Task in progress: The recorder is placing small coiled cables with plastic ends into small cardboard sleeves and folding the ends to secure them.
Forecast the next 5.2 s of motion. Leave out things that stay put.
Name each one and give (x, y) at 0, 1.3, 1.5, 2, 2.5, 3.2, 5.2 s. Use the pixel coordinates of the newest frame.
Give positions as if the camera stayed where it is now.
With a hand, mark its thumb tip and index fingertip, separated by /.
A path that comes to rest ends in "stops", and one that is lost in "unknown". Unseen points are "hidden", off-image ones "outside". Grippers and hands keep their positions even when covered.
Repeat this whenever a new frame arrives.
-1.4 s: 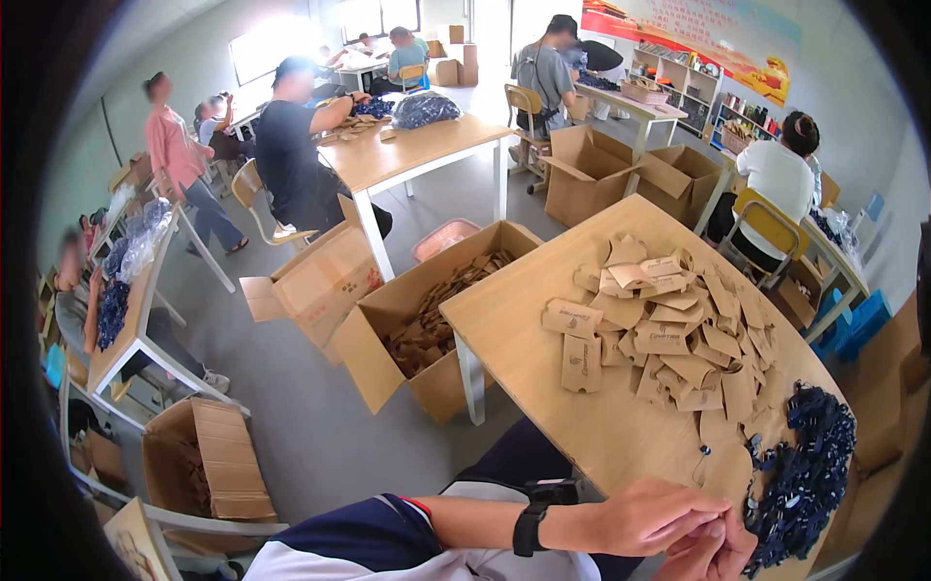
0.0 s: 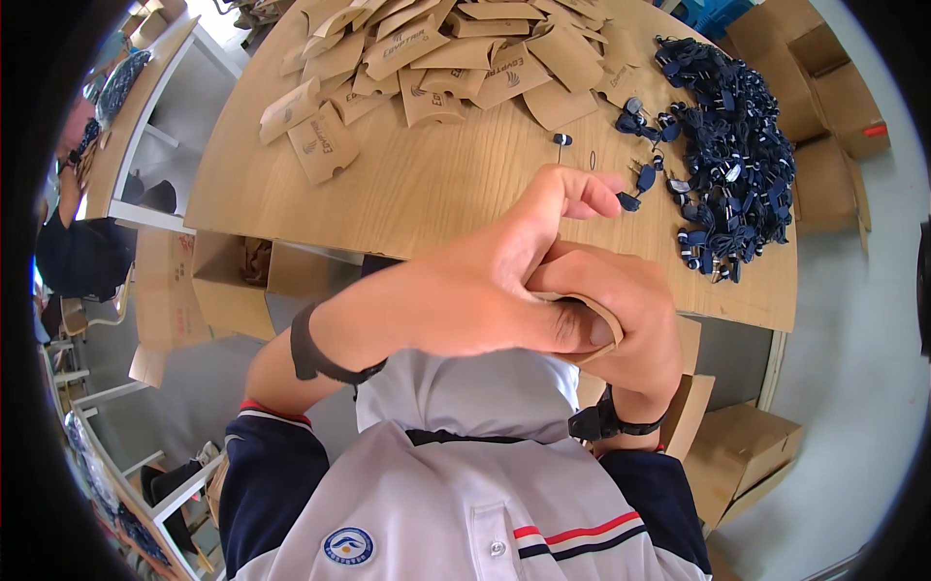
brown cardboard sleeve: (589, 327) (612, 187) (661, 227) (575, 209) (595, 343) (615, 371) hidden
left hand: (602, 329)/(605, 194) (615, 209)/(602, 199) (638, 217)/(643, 200) (552, 199)/(567, 182) (576, 319)/(596, 313) (593, 389)/(627, 349) (170, 173)/(120, 159)
right hand: (527, 322)/(530, 272) (627, 202)/(627, 198) (635, 225)/(647, 202) (621, 219)/(631, 180) (552, 371)/(554, 332) (663, 392)/(565, 331) (592, 193)/(598, 174)

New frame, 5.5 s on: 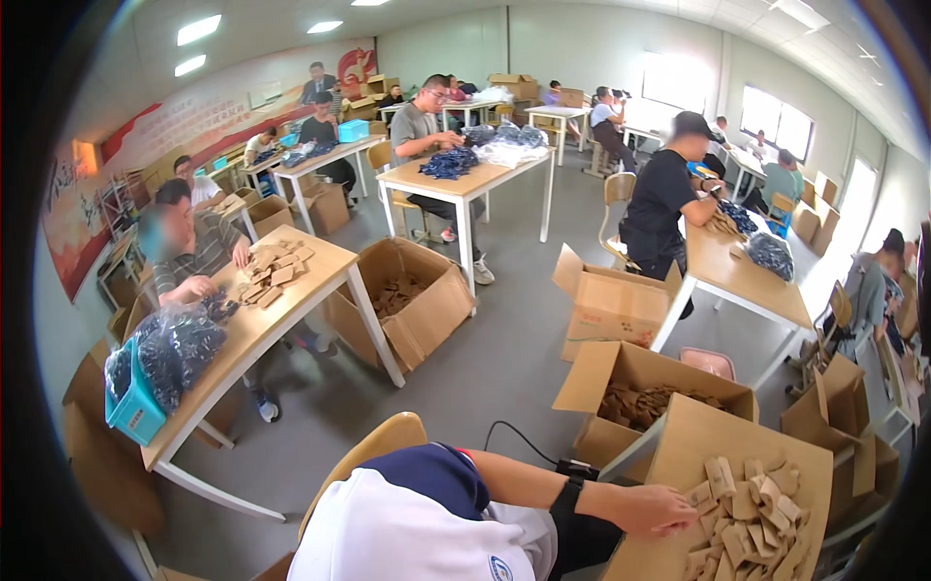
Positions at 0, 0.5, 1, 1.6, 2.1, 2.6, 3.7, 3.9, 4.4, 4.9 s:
left hand: (674, 531)/(680, 524) (673, 535)/(670, 528) (673, 526)/(670, 523) (638, 559)/(648, 548) (624, 560)/(643, 549) (664, 533)/(668, 527) (658, 529)/(664, 525) (630, 562)/(651, 557) outside outside
right hand: outside (658, 578)/(672, 578) (669, 572)/(684, 569) (678, 574)/(690, 576) outside outside outside outside outside outside

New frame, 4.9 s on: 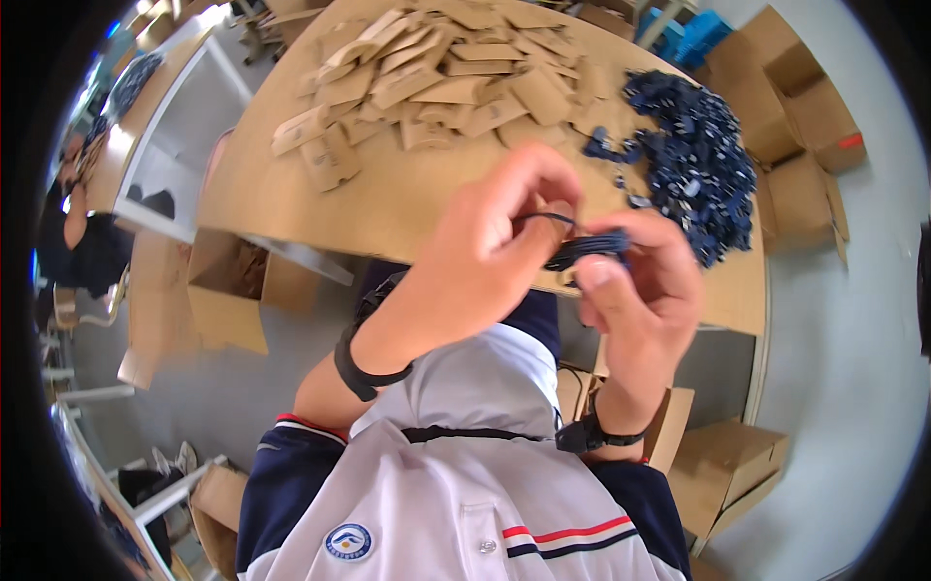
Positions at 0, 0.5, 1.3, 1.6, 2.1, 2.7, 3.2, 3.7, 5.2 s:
brown cardboard sleeve: (330, 158) (330, 158) (535, 260) (530, 308) (503, 288) (518, 273) (511, 197) (592, 180) (560, 290)
coiled navy earphone cable: (588, 250) (559, 210) (790, 147) (735, 134) (537, 277) hidden hidden hidden hidden
left hand: (554, 221)/(567, 196) (335, 167)/(366, 128) (567, 297)/(567, 261) (559, 346)/(559, 310) (562, 325)/(567, 271) (529, 294)/(537, 271) (503, 174)/(560, 183) (581, 228)/(572, 156) (535, 277)/(532, 220)
right hand: (577, 265)/(596, 217) (585, 226)/(597, 187) (849, 175)/(831, 80) (787, 168)/(780, 61) (589, 285)/(595, 269) (537, 281)/(534, 259) (528, 267)/(546, 225) (584, 250)/(598, 222) (496, 301)/(504, 255)

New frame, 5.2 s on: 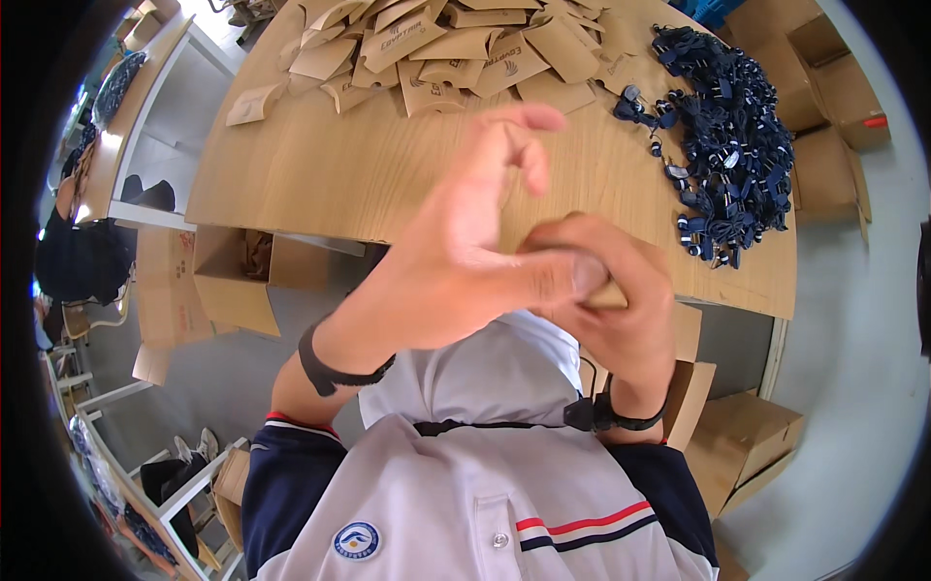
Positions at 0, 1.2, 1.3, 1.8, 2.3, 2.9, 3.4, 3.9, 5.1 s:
brown cardboard sleeve: (599, 290) (586, 243) (591, 246) (600, 273) (608, 297) (629, 359) (732, 324) hidden hidden
coiled navy earphone cable: (631, 107) (631, 107) (631, 107) (631, 107) (631, 107) (631, 107) hidden hidden (633, 183)
left hand: (570, 276)/(567, 202) (580, 248)/(616, 188) (589, 226)/(609, 180) (603, 231)/(620, 197) (573, 277)/(591, 286) (605, 382)/(621, 350) (622, 351)/(687, 244) (503, 220)/(514, 154) (626, 193)/(630, 146)
right hand: (520, 298)/(531, 244) (629, 240)/(621, 231) (625, 235)/(617, 217) (646, 241)/(650, 220) (566, 307)/(573, 257) (639, 428)/(602, 382) (756, 333)/(759, 301) (755, 332)/(779, 320) (744, 180)/(718, 147)

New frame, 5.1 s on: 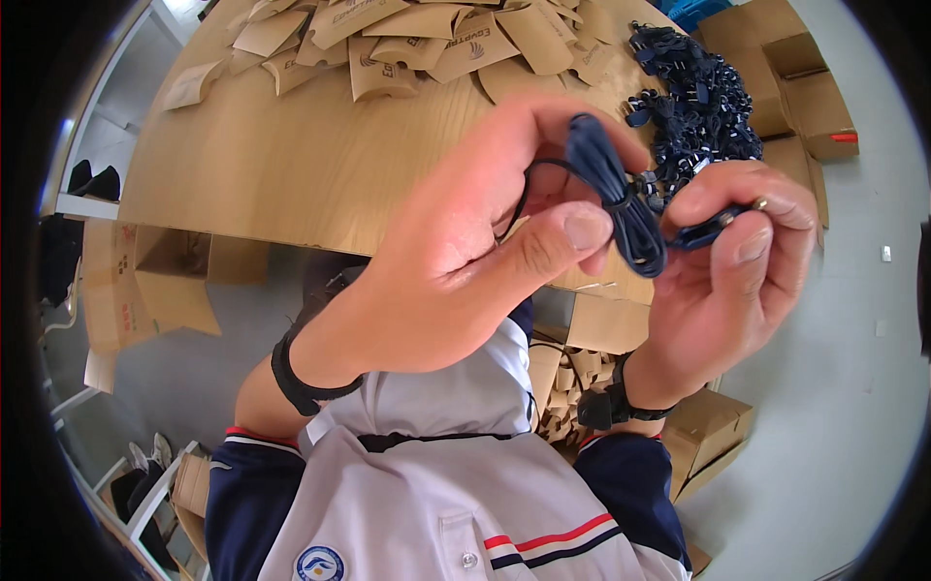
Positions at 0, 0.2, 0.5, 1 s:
coiled navy earphone cable: (618, 196) (575, 219) (578, 228) (550, 267)
left hand: (623, 218)/(623, 155) (578, 156)/(597, 172) (553, 188)/(535, 197) (509, 262)/(526, 290)
right hand: (764, 219)/(726, 168) (651, 195)/(633, 138) (574, 243)/(599, 179) (698, 263)/(693, 216)

